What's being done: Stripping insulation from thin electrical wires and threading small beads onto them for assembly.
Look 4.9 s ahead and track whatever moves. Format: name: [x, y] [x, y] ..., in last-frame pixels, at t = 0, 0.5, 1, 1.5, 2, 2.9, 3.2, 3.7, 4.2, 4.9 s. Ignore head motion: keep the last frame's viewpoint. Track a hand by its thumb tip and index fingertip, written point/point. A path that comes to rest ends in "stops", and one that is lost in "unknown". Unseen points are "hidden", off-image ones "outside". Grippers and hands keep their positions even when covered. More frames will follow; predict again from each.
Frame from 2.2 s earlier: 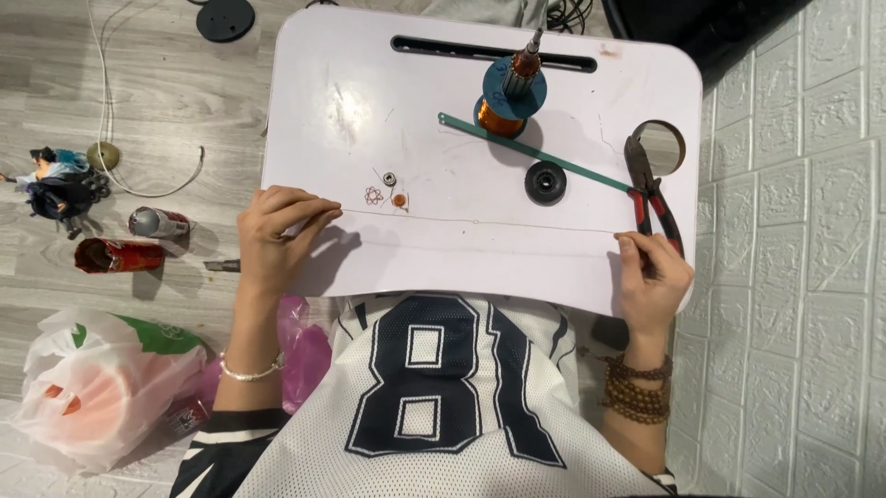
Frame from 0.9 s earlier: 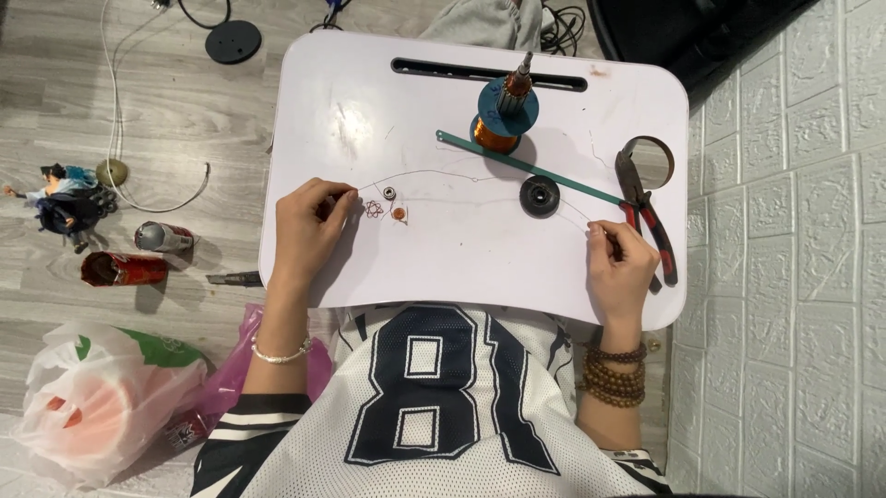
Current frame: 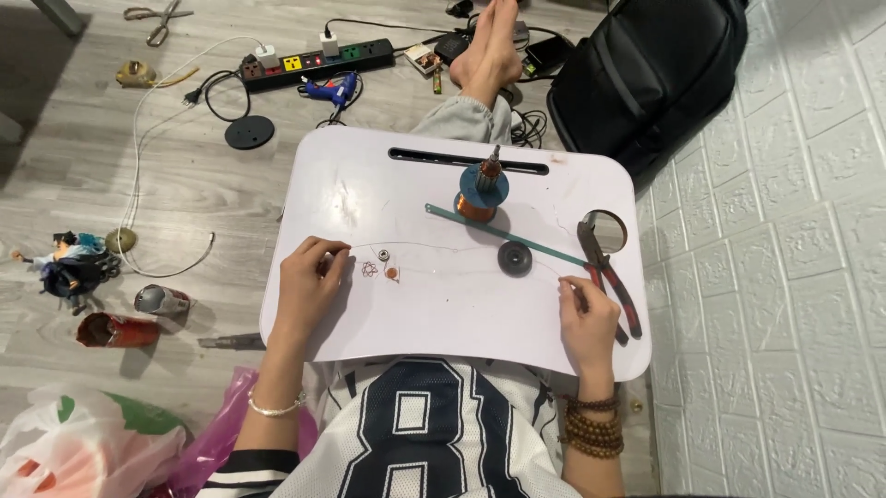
left hand: [345, 253]/[348, 250] [339, 246]/[345, 242] [340, 247]/[343, 244] [330, 241]/[335, 242] [321, 236]/[324, 238] [318, 245]/[322, 242] [325, 247]/[327, 243] [326, 247]/[328, 243] [326, 249]/[329, 244] [330, 250]/[337, 249]
right hand: [566, 283]/[559, 283] [569, 282]/[562, 282] [565, 281]/[558, 283] [572, 278]/[563, 281] [572, 276]/[562, 285] [778, 335]/[774, 330] [828, 381]/[805, 344] [714, 304]/[697, 283] [823, 345]/[848, 309] [510, 240]/[508, 246]

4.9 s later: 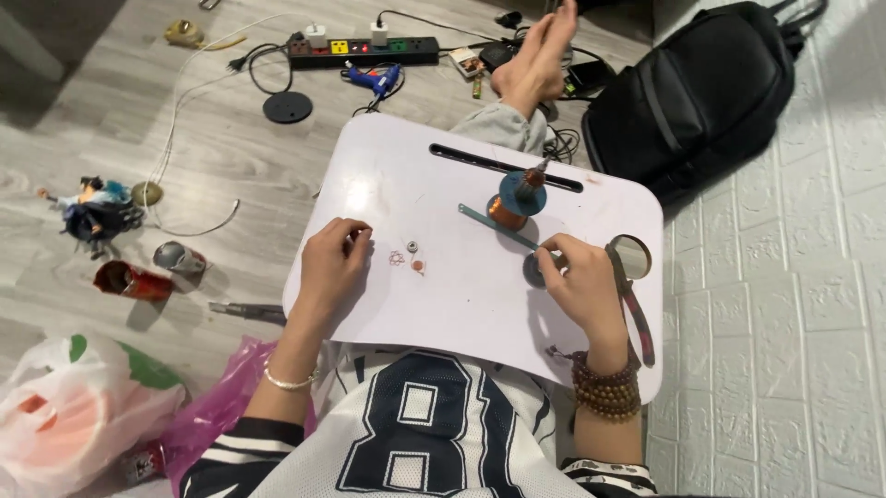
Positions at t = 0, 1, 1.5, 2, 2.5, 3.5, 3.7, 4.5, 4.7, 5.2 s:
thin copper wire: hidden hidden [428, 220] [490, 271] [482, 259] [468, 224] [469, 222] [519, 160] [533, 142] [573, 91]
left hand: [366, 235]/[372, 234] [382, 237]/[379, 221] [389, 252]/[402, 258] [399, 265]/[403, 259] [378, 231]/[381, 226] [374, 232]/[378, 230] [372, 232]/[377, 229] [496, 123]/[494, 121] [523, 103]/[518, 102] [553, 123]/[551, 117]
right hand: [542, 251]/[540, 256] [460, 334]/[443, 336] [510, 310]/[496, 309] [607, 284]/[595, 285] [608, 298]/[599, 295] [569, 290]/[557, 290] [568, 290]/[555, 289] [589, 175]/[575, 177] [591, 146]/[581, 152] [566, 145]/[556, 144]

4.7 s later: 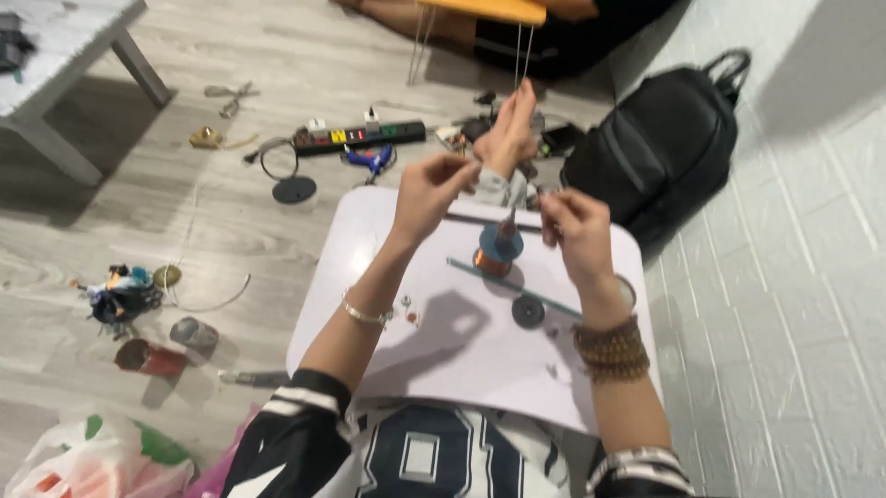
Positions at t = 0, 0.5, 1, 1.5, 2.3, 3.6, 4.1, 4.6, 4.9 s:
thin copper wire: [494, 199] [521, 155] [538, 193] [565, 226] [563, 251] [551, 226] [579, 262] [550, 277] [540, 279]
left hand: [480, 168]/[476, 167] [506, 182]/[505, 177] [506, 182]/[512, 179] [506, 185]/[511, 180] [503, 192]/[510, 185] [508, 202]/[517, 191] stops
right hand: [545, 199]/[537, 204] [523, 199]/[515, 199] [524, 203]/[516, 201] [523, 206]/[514, 204] [524, 205]/[515, 205] [524, 203]/[516, 203] [529, 215]/[523, 215] [549, 207]/[538, 232] [531, 199]/[519, 220]

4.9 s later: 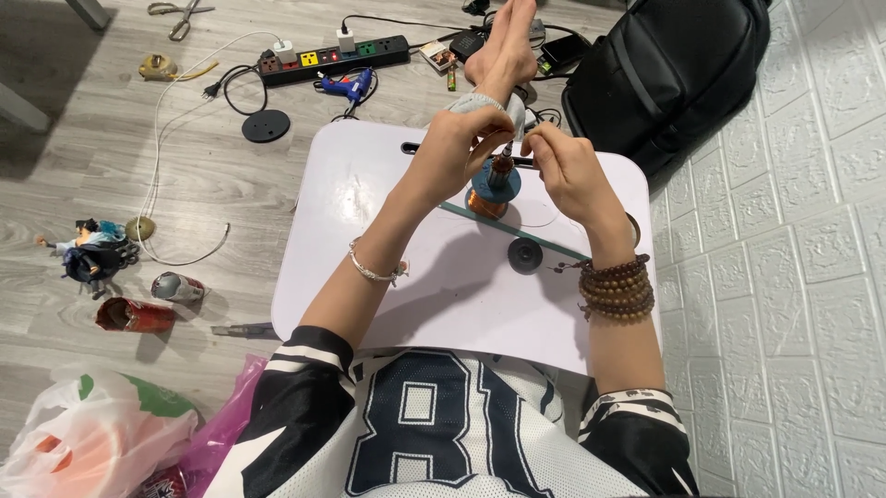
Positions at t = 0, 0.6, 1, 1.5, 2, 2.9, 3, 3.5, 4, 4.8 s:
thin copper wire: [545, 224] [539, 216] [538, 212] [531, 197] [534, 195] [557, 212] [559, 218] [563, 207] [532, 149] [567, 156]
left hand: [508, 136]/[515, 128] [507, 138]/[511, 134] [510, 138]/[514, 134] [507, 143]/[515, 134] [507, 141]/[517, 137] [503, 148]/[514, 139] [503, 150]/[512, 140] [507, 151]/[511, 138] [518, 156]/[520, 143] [514, 145]/[515, 122]
right hand: [536, 133]/[522, 159] [521, 138]/[527, 161] [523, 134]/[535, 159] [537, 140]/[531, 158] [530, 135]/[531, 161] [524, 144]/[520, 137] [524, 140]/[521, 136] [520, 128]/[530, 75] [519, 123]/[529, 42] [543, 125]/[540, 121]

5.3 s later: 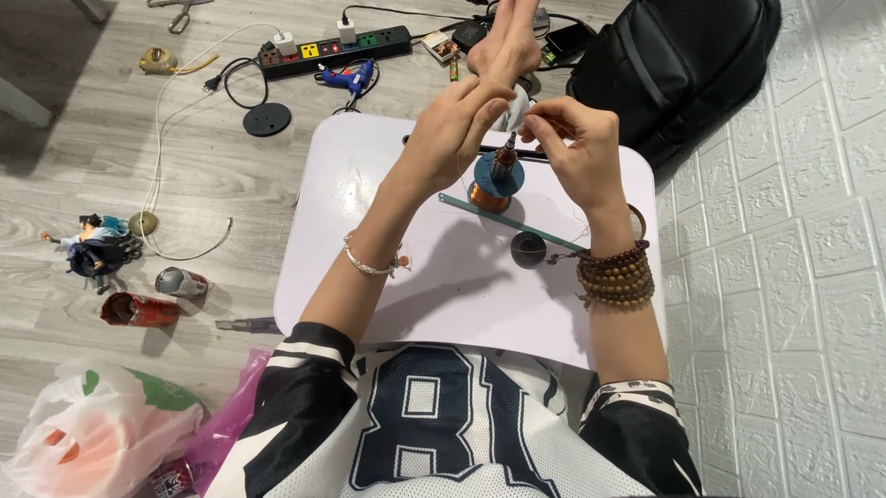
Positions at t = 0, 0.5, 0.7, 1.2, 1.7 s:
thin copper wire: [581, 230] [585, 228] [582, 226] [580, 225] [553, 229]
left hand: [504, 104]/[512, 97] [501, 98]/[521, 102] [501, 99]/[520, 104] [505, 103]/[516, 107] [446, 206]/[439, 197]

